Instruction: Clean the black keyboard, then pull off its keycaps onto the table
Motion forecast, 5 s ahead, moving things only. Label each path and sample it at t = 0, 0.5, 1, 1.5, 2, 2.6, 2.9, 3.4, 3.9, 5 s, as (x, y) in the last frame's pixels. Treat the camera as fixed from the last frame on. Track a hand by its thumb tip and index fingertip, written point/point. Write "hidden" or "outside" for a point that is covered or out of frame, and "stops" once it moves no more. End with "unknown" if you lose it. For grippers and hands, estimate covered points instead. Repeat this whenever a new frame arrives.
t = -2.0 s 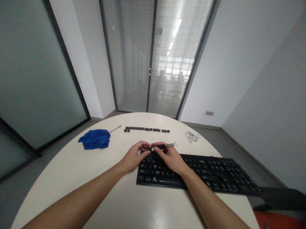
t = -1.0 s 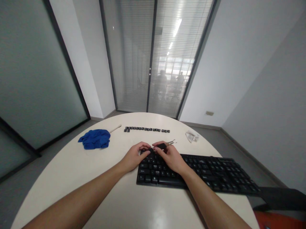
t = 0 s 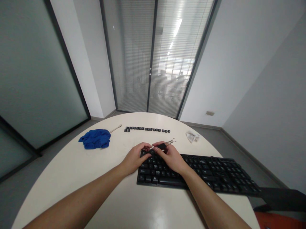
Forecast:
black keycap: hidden hidden (151, 154) (152, 151) (142, 145) (134, 139) (133, 134) (133, 130) stops
left hand: (150, 154)/(152, 148) (152, 154)/(152, 151) (152, 155)/(155, 152) (151, 152)/(152, 151) (142, 147)/(143, 144) (133, 140)/(135, 140) (133, 134)/(134, 135) (132, 130)/(134, 131) (133, 130)/(133, 131) (150, 160)/(153, 148)
right hand: (155, 148)/(153, 146) (156, 148)/(153, 146) (156, 147)/(155, 146) (157, 145)/(156, 144) (158, 143)/(156, 146) stops

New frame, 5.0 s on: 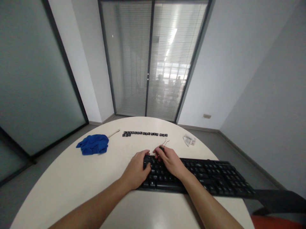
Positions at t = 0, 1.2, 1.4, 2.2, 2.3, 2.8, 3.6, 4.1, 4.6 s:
left hand: (148, 164)/(150, 153) (146, 164)/(150, 154) (146, 164)/(150, 155) (146, 164)/(151, 155) (146, 164)/(151, 155) (146, 164)/(151, 156) (148, 163)/(152, 160) stops
right hand: (156, 147)/(154, 154) (156, 149)/(155, 153) (157, 147)/(156, 152) (153, 153)/(152, 155) (152, 155)/(151, 156) (153, 153)/(152, 156) (157, 147)/(156, 150) (155, 150)/(153, 150) (154, 151)/(153, 152)

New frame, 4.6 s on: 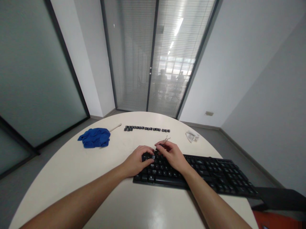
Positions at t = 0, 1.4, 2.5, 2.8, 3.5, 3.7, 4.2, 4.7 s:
black keycap: (153, 156) (152, 153) (146, 148) (142, 144) (136, 130) stops
left hand: (152, 160)/(153, 155) (151, 159)/(151, 153) (146, 150)/(147, 147) (141, 146)/(142, 143) (136, 132)/(138, 132) (135, 131)/(138, 131) stops

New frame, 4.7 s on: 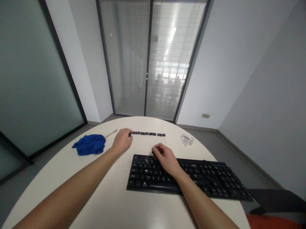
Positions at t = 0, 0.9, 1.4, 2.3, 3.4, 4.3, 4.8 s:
left hand: (131, 137)/(133, 134) (144, 161)/(149, 158) (144, 161)/(149, 158) (148, 162)/(151, 162) (151, 164)/(151, 161) (151, 164)/(151, 160) (149, 162)/(150, 157)
right hand: (153, 148)/(153, 152) (155, 146)/(156, 151) (149, 155)/(151, 159) (153, 150)/(153, 155) (154, 147)/(153, 150) (153, 148)/(152, 153) (154, 147)/(152, 151)

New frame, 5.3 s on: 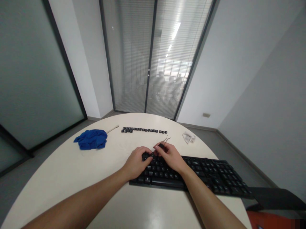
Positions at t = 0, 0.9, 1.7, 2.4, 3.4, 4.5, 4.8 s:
black keycap: hidden (152, 155) (154, 154) (143, 144) (134, 136) (135, 131) (135, 131)
left hand: (151, 157)/(152, 155) (149, 155)/(150, 151) (153, 157)/(154, 155) (143, 145)/(142, 143) (134, 137)/(135, 137) (135, 132)/(135, 130) (139, 134)/(140, 132)

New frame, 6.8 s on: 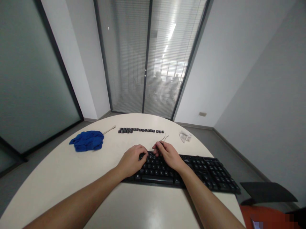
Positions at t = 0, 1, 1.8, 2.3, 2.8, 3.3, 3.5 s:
right hand: (157, 142)/(153, 149) (151, 151)/(148, 154) (154, 146)/(150, 149) (155, 143)/(153, 146) (152, 147)/(150, 150) (152, 148)/(149, 147) (152, 148)/(149, 147)

